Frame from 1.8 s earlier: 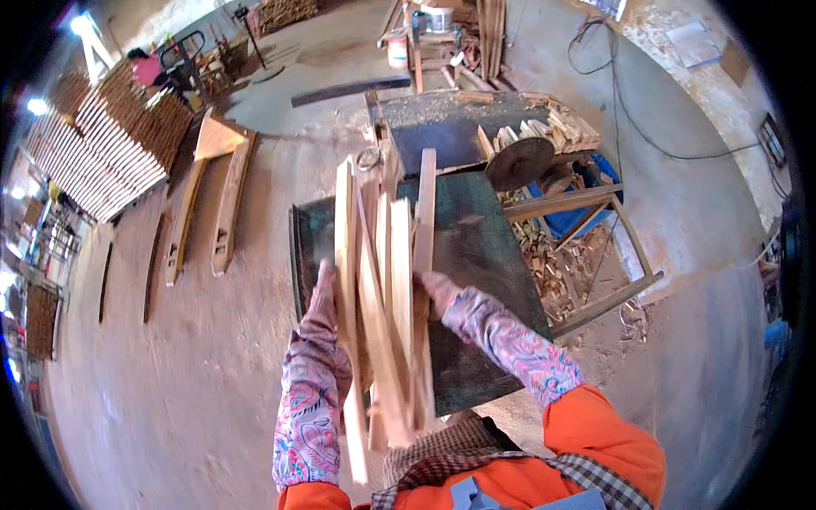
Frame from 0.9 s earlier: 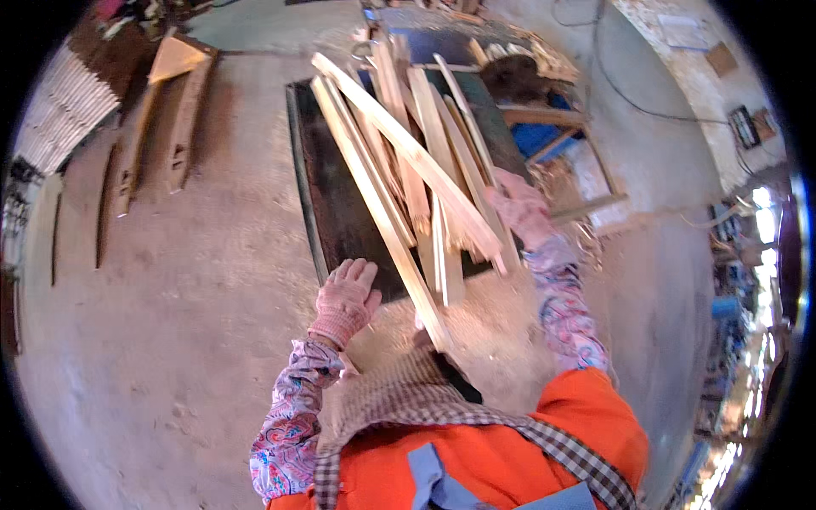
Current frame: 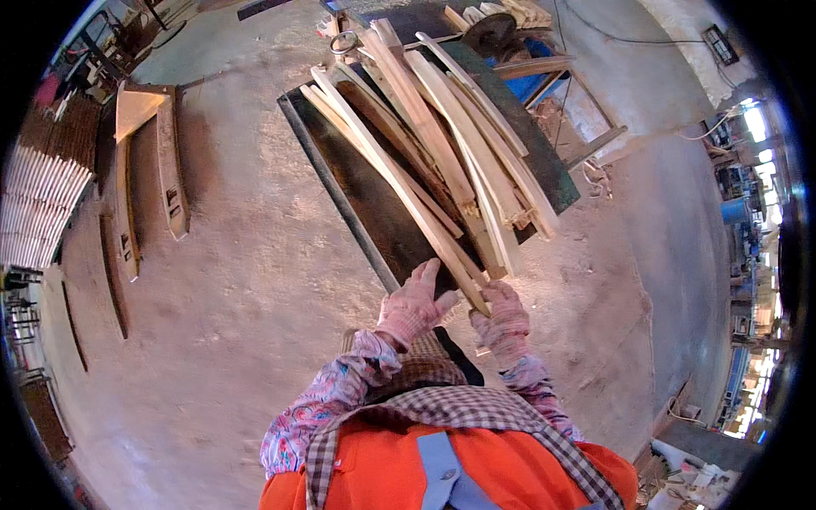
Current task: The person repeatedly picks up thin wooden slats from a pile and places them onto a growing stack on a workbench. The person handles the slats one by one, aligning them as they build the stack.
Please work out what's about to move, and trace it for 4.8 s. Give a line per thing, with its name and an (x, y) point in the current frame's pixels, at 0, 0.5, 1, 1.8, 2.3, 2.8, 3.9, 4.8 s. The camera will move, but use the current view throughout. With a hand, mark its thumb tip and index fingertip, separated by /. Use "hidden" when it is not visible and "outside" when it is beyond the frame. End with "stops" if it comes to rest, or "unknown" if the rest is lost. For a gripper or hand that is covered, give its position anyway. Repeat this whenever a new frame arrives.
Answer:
pair of long wooden slats: (402, 198) (381, 190) (385, 189) (371, 179) (355, 52) outside (369, 7) (369, 7)
pale wooden slat: (427, 121) (427, 121) (427, 121) (427, 121) (427, 121) (427, 121) (407, 122) outside
thin wooden slat: (398, 172) (375, 151) stops
left hand: (453, 296)/(432, 262) (423, 295)/(423, 278) (347, 247)/(359, 233) (353, 189)/(384, 158) (296, 56)/(311, 38) (313, 20)/(310, 25) (355, 71)/(384, 57) (321, 11)/(311, 0)
right hand: (474, 312)/(486, 281) (444, 293)/(472, 253) (434, 290)/(464, 257) (434, 270)/(452, 243) (419, 82)/(427, 48) (394, 145)/(422, 125) (408, 172)/(436, 156) (405, 182)/(441, 175)

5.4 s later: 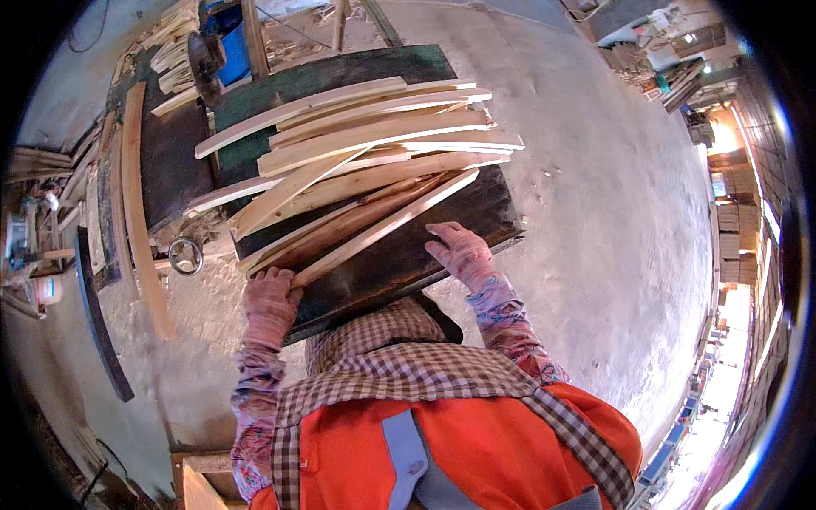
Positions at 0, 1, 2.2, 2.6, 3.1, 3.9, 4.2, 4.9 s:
thin wooden slat: (386, 227) (369, 220) (120, 212) (124, 200) (124, 200) hidden hidden hidden
flat wooden slat: (372, 138) (372, 138) (372, 138) (372, 138) (379, 134) (118, 135) (108, 191) (121, 194)
left hand: (302, 295)/(293, 277) (249, 265)/(267, 293) (134, 279)/(150, 269) (218, 228)/(200, 204) (283, 173)/(272, 147) (144, 226)/(117, 224) (127, 244)/(102, 240) (215, 161)/(212, 142)
right hand: (429, 248)/(431, 229) (424, 235)/(419, 230) (427, 230)/(424, 225) (420, 235)/(420, 227) (413, 235)/(408, 229) (429, 227)/(427, 224) (423, 224)/(417, 223) (422, 230)/(418, 227)

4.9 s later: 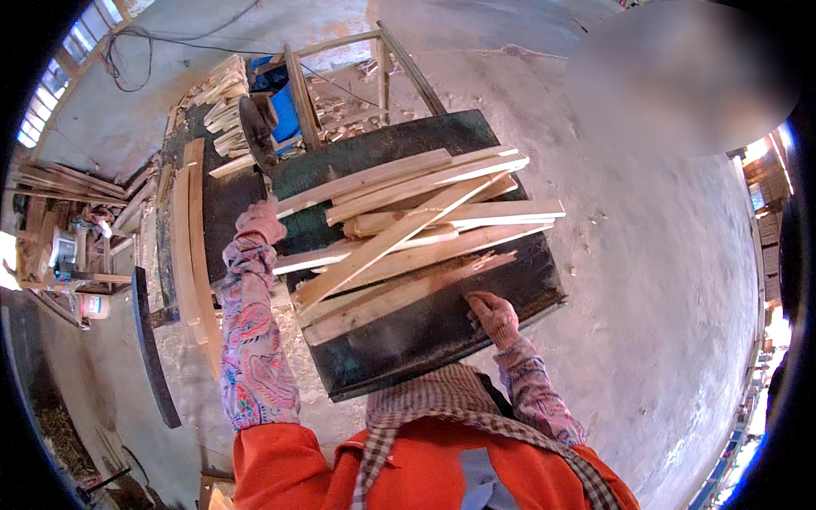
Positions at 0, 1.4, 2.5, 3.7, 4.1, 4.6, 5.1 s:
long wooden slat: (357, 180) (182, 195) (196, 200) (218, 203) (271, 170) (150, 261) (142, 376)
left hand: (275, 227)/(272, 207) (164, 291)/(190, 286) (194, 308)/(200, 296) (216, 327)/(230, 317) (223, 285)/(234, 279) (190, 336)/(200, 322) (178, 414)/(186, 406)
right hand: (472, 299)/(469, 295) (478, 295)/(474, 294) (481, 292)/(478, 288) (477, 293)/(472, 294) (477, 295)/(471, 294) (484, 286)/(480, 285) (493, 280)/(490, 279)

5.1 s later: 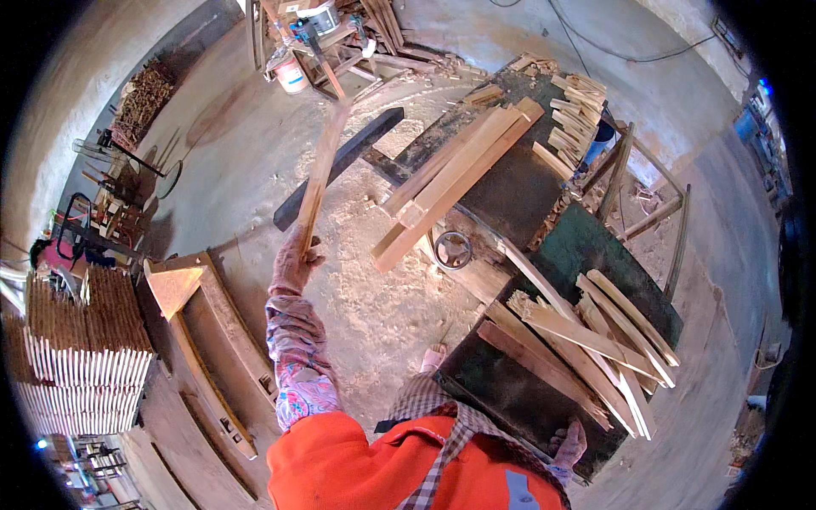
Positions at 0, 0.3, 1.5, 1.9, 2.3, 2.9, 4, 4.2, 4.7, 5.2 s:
pair of long wooden slats: (462, 185) (462, 185) (462, 185) (462, 185) (462, 185) (462, 185) (462, 185) (486, 163) (479, 166) (454, 181)
pale wooden slat: (431, 163) (431, 163) (431, 163) hidden hidden hidden (455, 141) (462, 138) (462, 143) (455, 149)
flat wooden slat: (456, 166) (456, 166) (456, 166) (456, 166) (456, 166) (456, 166) (474, 145) (478, 144) (475, 148) (450, 142)
long wooden slat: (321, 172) (330, 160) stops
jagged-ended wooden slat: (587, 338) (587, 338) (587, 338) (587, 338) (587, 338) (623, 345) (513, 382) (514, 384) (514, 383) (508, 358)
left hand: (299, 226)/(309, 229) (289, 211)/(294, 214) (285, 226)/(281, 211) (336, 200)/(319, 172) (556, 275)/(562, 260) (562, 318)/(579, 298) (452, 214)/(430, 158) (452, 212)/(430, 162) (444, 208)/(437, 170) (441, 201)/(421, 166)
right hand: (577, 422)/(573, 419) (581, 424)/(576, 423) (580, 427)/(573, 426) (573, 417)/(568, 416) (565, 418)/(557, 415) (584, 395)/(579, 392) (550, 435)/(568, 415) (546, 432)/(565, 413) (547, 432)/(566, 414) (548, 408)/(565, 390)

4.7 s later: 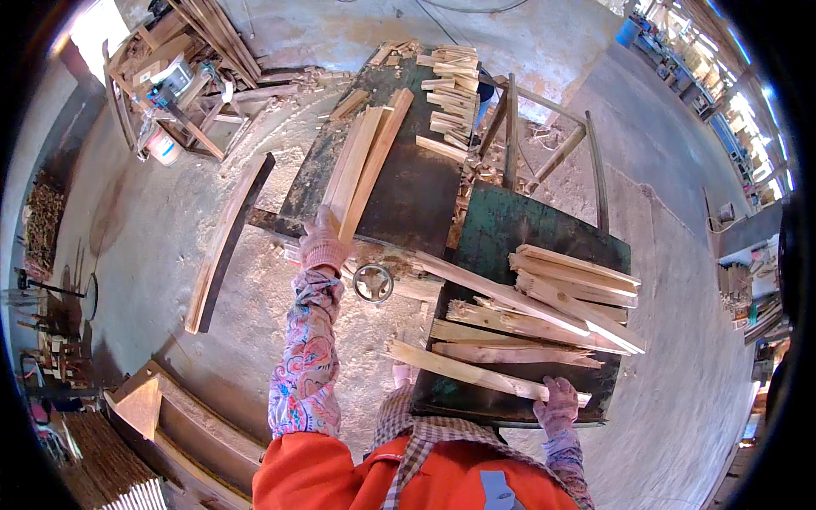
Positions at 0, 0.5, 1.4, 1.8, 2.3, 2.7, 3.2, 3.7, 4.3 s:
pair of long wooden slats: (363, 191) (344, 217) (359, 221) (361, 217) (333, 223) (368, 257) (537, 355) (530, 382) (533, 373)
pale wooden slat: (338, 172) (332, 183) (320, 204) (318, 202) (288, 197) (307, 217) hidden hidden hidden
flat wooden slat: (353, 172) (326, 176) (342, 188) (343, 190) (312, 200) (345, 230) hidden hidden hidden
jagged-ended wooden slat: (485, 377) (468, 365) (470, 364) (488, 366) (498, 364) (515, 337) (556, 367) stops
left hand: (345, 247)/(323, 210) (339, 240)/(306, 211) (341, 247)/(339, 247) (349, 242)/(353, 242) (306, 253)/(314, 251) (303, 340)/(313, 325) (461, 395)/(468, 368) (461, 383)/(474, 360) (487, 373)/(502, 345)
right hand: (538, 403)/(547, 381) (528, 384)/(536, 363) (530, 385)/(539, 363) (545, 389)/(552, 368) (544, 383)/(550, 366) (541, 354)/(549, 334) (504, 419)/(512, 396) (506, 418)/(514, 396) (520, 409)/(532, 383)

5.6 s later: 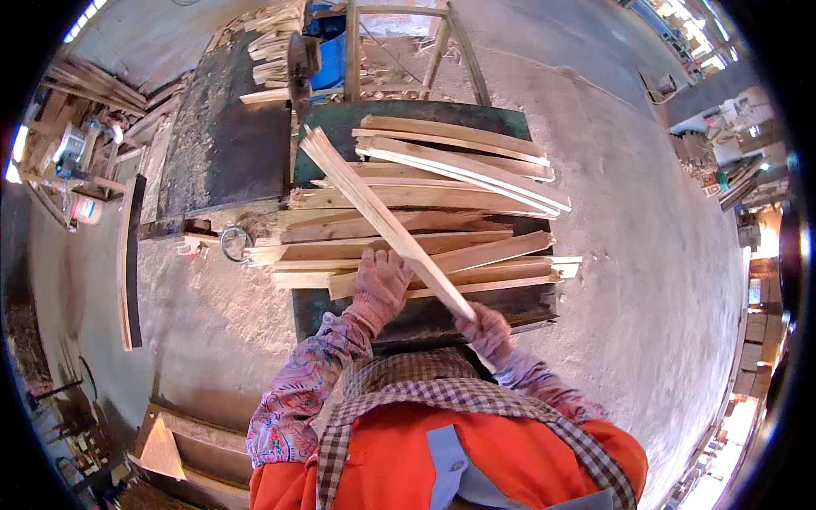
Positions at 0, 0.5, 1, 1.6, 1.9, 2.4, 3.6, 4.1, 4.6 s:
bundle of wooden slats: (433, 204) (441, 193) (436, 171) (417, 180) stops
narrow wooden slat: (389, 226) (397, 234) (404, 233) (364, 315) (359, 333) (367, 343) (388, 342) (385, 342) (379, 348)
wooden slat: (453, 131) (453, 131) (453, 131) hidden hidden hidden (437, 116) (415, 130) (345, 260)
left hand: (401, 294)/(411, 249) (410, 261)/(423, 219) (408, 233)/(412, 190) (386, 351)/(386, 334) (393, 344)/(389, 321) (384, 342)/(381, 331) (370, 356)/(368, 342) (370, 348)/(367, 331) (376, 340)/(372, 336)
right hand: (460, 318)/(457, 300) (452, 323)/(448, 306) (458, 319)/(450, 310) (464, 322)/(456, 308) (474, 315)/(456, 301) (478, 324)/(463, 315) (480, 122)/(478, 116) (473, 140)/(463, 138) (387, 268)/(377, 259)

